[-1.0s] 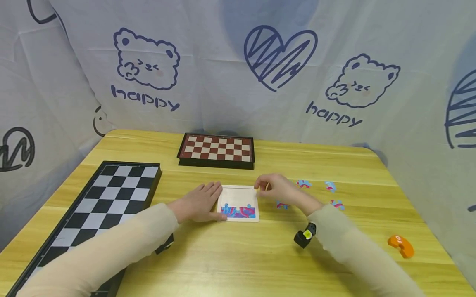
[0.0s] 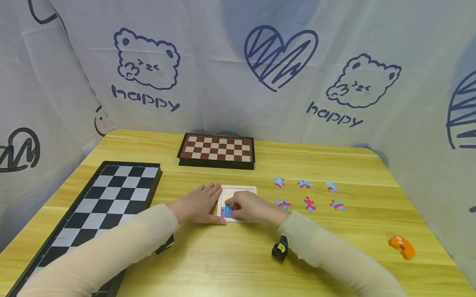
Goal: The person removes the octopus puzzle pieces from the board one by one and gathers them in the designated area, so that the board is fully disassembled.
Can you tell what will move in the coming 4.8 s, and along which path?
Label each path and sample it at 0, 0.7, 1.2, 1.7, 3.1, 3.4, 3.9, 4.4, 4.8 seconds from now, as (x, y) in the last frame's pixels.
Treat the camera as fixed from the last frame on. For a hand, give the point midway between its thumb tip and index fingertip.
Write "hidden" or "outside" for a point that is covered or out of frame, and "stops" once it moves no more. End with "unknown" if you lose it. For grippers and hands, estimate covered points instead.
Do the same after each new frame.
blue and purple corner puzzle piece: (227, 211) (227, 209) (242, 206) (276, 218) (287, 233) stops
right hand: (226, 207) (228, 202) (244, 197) (273, 209) (277, 215) (263, 208) (241, 207) stops

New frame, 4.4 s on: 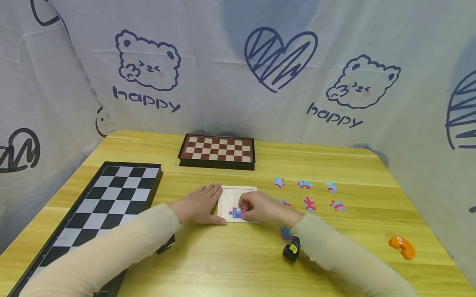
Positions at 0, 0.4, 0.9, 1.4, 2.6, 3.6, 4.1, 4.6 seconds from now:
blue and pink edge puzzle piece: (237, 213) (237, 212) (239, 212) (250, 211) (313, 231) (317, 236) stops
right hand: (240, 209) (241, 209) (242, 206) (253, 206) (309, 222) (308, 216) (279, 204) (255, 205)

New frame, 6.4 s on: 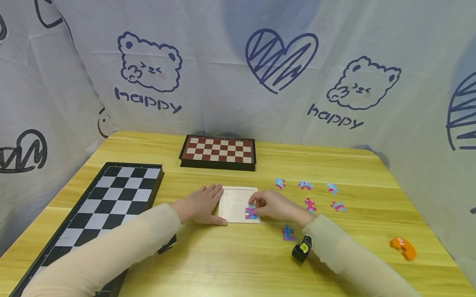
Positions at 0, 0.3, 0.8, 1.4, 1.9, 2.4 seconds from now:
pink and purple corner puzzle piece: (251, 213) (251, 213) (261, 210) (313, 211) (345, 231) (353, 235)
right hand: (249, 206) (250, 204) (259, 200) (310, 202) (338, 219) (341, 223)

